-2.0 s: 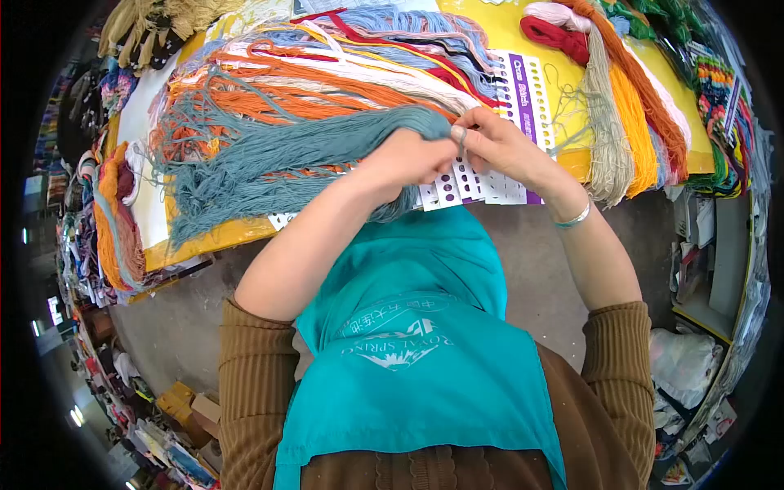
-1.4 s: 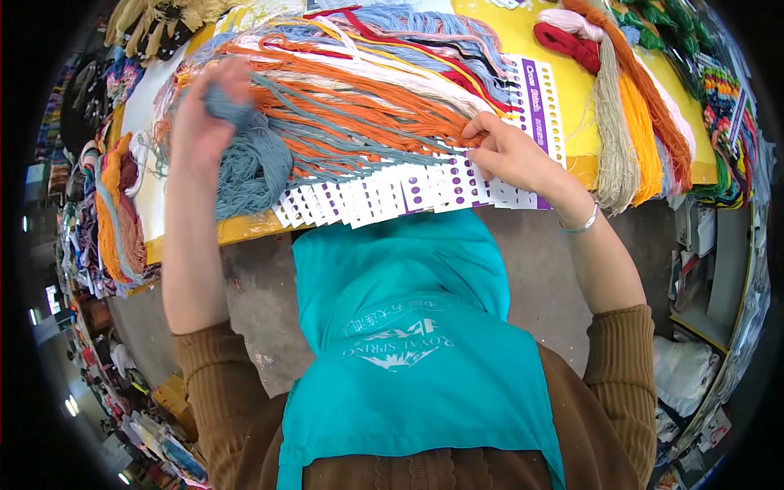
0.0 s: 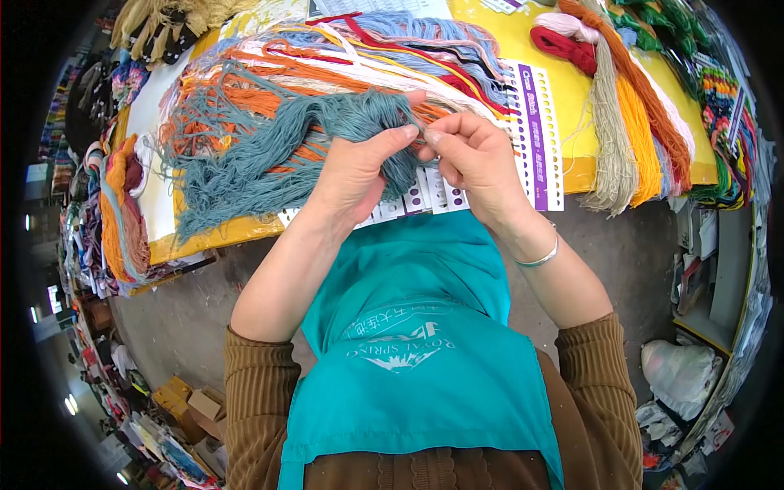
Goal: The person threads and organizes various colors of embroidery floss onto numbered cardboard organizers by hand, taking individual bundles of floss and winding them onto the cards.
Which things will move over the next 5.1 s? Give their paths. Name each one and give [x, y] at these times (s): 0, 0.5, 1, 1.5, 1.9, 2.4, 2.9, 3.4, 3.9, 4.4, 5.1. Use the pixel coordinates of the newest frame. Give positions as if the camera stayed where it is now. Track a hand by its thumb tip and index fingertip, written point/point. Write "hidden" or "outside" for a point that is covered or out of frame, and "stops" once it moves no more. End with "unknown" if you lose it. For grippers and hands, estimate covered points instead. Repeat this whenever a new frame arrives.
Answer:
large bundle of teal floss: [306, 137] [308, 136] [308, 136] [308, 136] [292, 139] [192, 184] [266, 139] [329, 147] [327, 151] [328, 147] [324, 142]
thin length of teal floss: hidden hidden hidden hidden [420, 119] [609, 107] [589, 131] [583, 145] stops
left hand: [414, 127]/[418, 96] [417, 132]/[419, 102] [418, 132]/[419, 101] [419, 133]/[422, 115] [359, 122]/[362, 141] [95, 194]/[93, 200] [283, 50]/[317, 33] [462, 135]/[465, 146] [468, 156]/[469, 160] [468, 155]/[471, 162] [478, 159]/[475, 167]
right hand: [432, 134]/[431, 133] [441, 134]/[442, 133] [433, 138]/[436, 140] [450, 127]/[453, 126] [459, 130]/[453, 131] [724, 106]/[724, 114] [598, 92]/[588, 64] [486, 146]/[485, 142] [495, 153]/[494, 151] [486, 156]/[484, 154] [472, 145]/[474, 141]

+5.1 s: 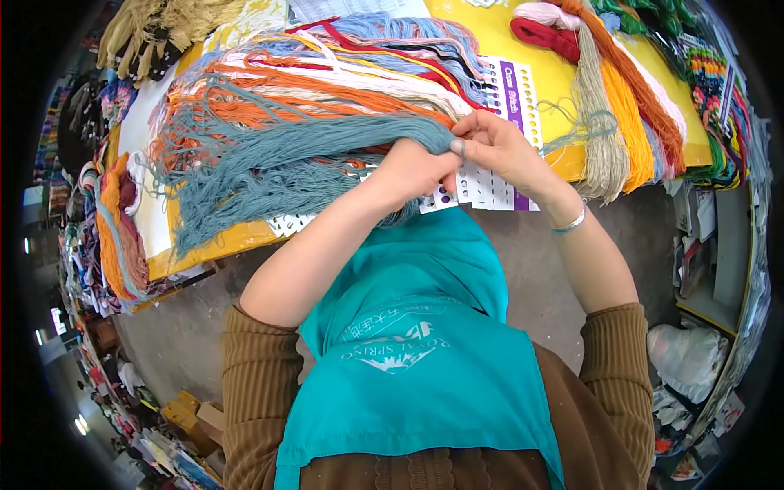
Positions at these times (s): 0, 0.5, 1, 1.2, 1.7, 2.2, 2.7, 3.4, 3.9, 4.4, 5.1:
large bundle of teal floss: [306, 149] [288, 145] [261, 139] [282, 151] [284, 152] [268, 146] [199, 179] [304, 160] [309, 157] stops
thin length of teal floss: [564, 137] [392, 127] hidden hidden hidden hidden hidden hidden hidden hidden hidden
thin length of teal floss: hidden hidden hidden hidden hidden [536, 69] [650, 123] [571, 156] stops
left hand: [461, 155]/[460, 163] [262, 71]/[247, 92] [321, 96]/[369, 85] [371, 110]/[417, 102] [392, 127]/[409, 100] [203, 99]/[210, 98] [138, 107]/[161, 67] [447, 144]/[453, 151] [473, 164]/[469, 162] [458, 166]/[457, 162] [448, 154]/[448, 162]
right hand: [455, 142]/[457, 138] [468, 154]/[463, 139] [438, 132]/[433, 123] [398, 137]/[396, 131] [428, 131]/[425, 130] [665, 73]/[659, 62] [715, 90]/[714, 85] [484, 143]/[480, 142] [484, 145]/[477, 143] [482, 160]/[480, 158] [468, 164]/[474, 159]

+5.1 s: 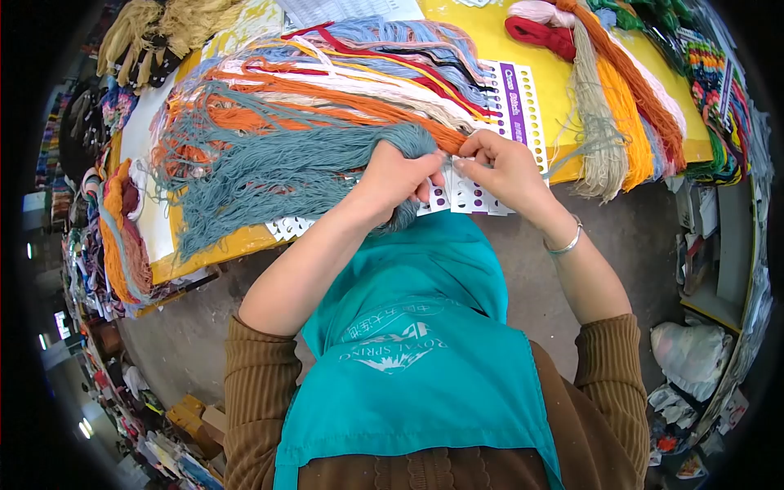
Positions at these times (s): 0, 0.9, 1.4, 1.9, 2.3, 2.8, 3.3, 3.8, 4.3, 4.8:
large bundle of teal floss: [306, 163] [315, 158] [267, 130] [287, 154] stops
thin length of teal floss: [570, 157] [418, 145] [398, 145] hidden hidden hidden hidden hidden hidden hidden
left hand: [443, 156]/[443, 163] [348, 98]/[331, 114] [294, 91]/[337, 78] [377, 123]/[428, 117] [385, 122]/[431, 116] [399, 134]/[422, 114] [413, 149]/[415, 111] [399, 145]/[402, 113] [402, 151]/[410, 116] [391, 150]/[411, 119]
right hand: [464, 166]/[470, 160] [469, 164]/[468, 148] [461, 158]/[458, 147] [420, 141]/[411, 139] [424, 144]/[421, 145] [422, 149]/[419, 147] [435, 146]/[436, 146] [438, 140]/[441, 139] [422, 156]/[424, 151] [438, 147]/[439, 143]

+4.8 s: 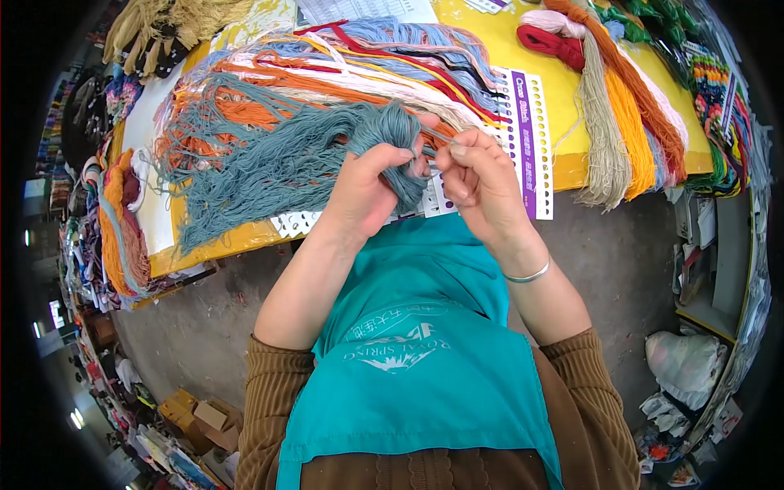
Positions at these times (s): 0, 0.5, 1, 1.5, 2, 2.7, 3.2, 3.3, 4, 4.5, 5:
large bundle of teal floss: [306, 147] [304, 140] [209, 177] [266, 144] [334, 153] [335, 154] [338, 155] [336, 155] [349, 156] [274, 148] [316, 142]
thin length of teal floss: hidden [442, 105] [637, 119] [593, 147] [592, 174] [593, 177] [596, 179] [594, 178] [595, 153] [424, 149] hidden
left hand: [408, 151]/[427, 121] [330, 91]/[341, 101] [113, 178]/[116, 182] [228, 72]/[292, 32] [474, 155]/[478, 164] [481, 173]/[483, 172] [471, 160]/[471, 168] [474, 163]/[475, 170] [492, 157]/[481, 164] [233, 76]/[248, 72] [405, 125]/[447, 120]
right hand: [454, 150]/[454, 146] [516, 104]/[501, 114] [731, 110]/[728, 113] [607, 120]/[600, 89] [499, 162]/[495, 154] [498, 168]/[499, 166] [489, 171]/[493, 166] [486, 172]/[494, 165] [489, 154]/[490, 149] [495, 169]/[492, 151] [430, 152]/[427, 144]

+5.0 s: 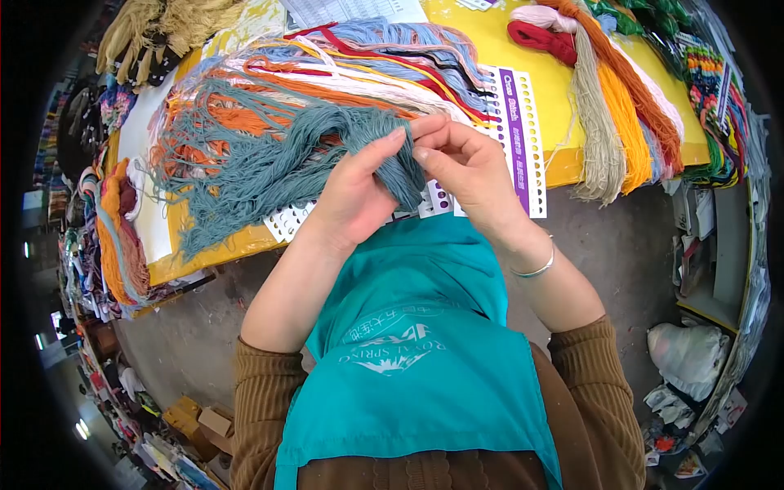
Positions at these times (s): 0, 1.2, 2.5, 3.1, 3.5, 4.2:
large bundle of teal floss: [306, 147] [308, 148] [194, 194] [328, 159] [330, 167] [340, 164]
thin length of teal floss: hidden hidden [620, 120] [572, 145] [586, 174] [589, 179]
left hand: [394, 127]/[437, 120] [423, 153]/[426, 120] [81, 209]/[81, 225] [481, 172]/[483, 168] [473, 158]/[478, 166] [491, 175]/[489, 168]
right hand: [420, 153]/[417, 144] [442, 152]/[442, 153] [742, 124]/[741, 124] [503, 177]/[493, 147] [502, 165]/[501, 162] [506, 167]/[506, 164]

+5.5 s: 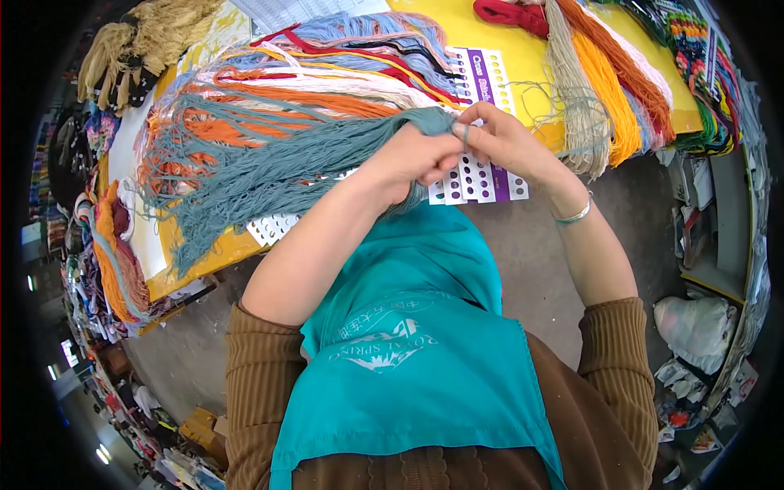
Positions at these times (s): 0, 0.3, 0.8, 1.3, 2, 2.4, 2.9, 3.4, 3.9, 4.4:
large bundle of teal floss: [312, 159] [294, 139] [248, 140] [265, 149] [275, 144] [277, 141] [276, 141] [266, 144] [192, 183] [194, 167]
thin length of teal floss: [557, 129] [405, 127] [393, 141] hidden hidden hidden hidden hidden hidden hidden
thin length of teal floss: hidden hidden hidden hidden hidden hidden hidden [388, 141] [610, 79] [587, 105]
left hand: [458, 144]/[455, 153] [261, 72]/[240, 93] [281, 102]/[327, 86] [348, 123]/[376, 102] [388, 135]/[394, 102] [373, 127]/[391, 90] [389, 131]/[389, 90] [354, 131]/[381, 126] [90, 204]/[90, 215] [151, 108]/[176, 69]
right hand: [456, 136]/[459, 128] [467, 148]/[464, 131] [439, 132]/[438, 123] [397, 132]/[395, 132] [411, 135]/[411, 135] [414, 131]/[416, 130] [411, 134]/[413, 133] [415, 145]/[413, 147] [715, 79]/[714, 87] [651, 64]/[642, 45]

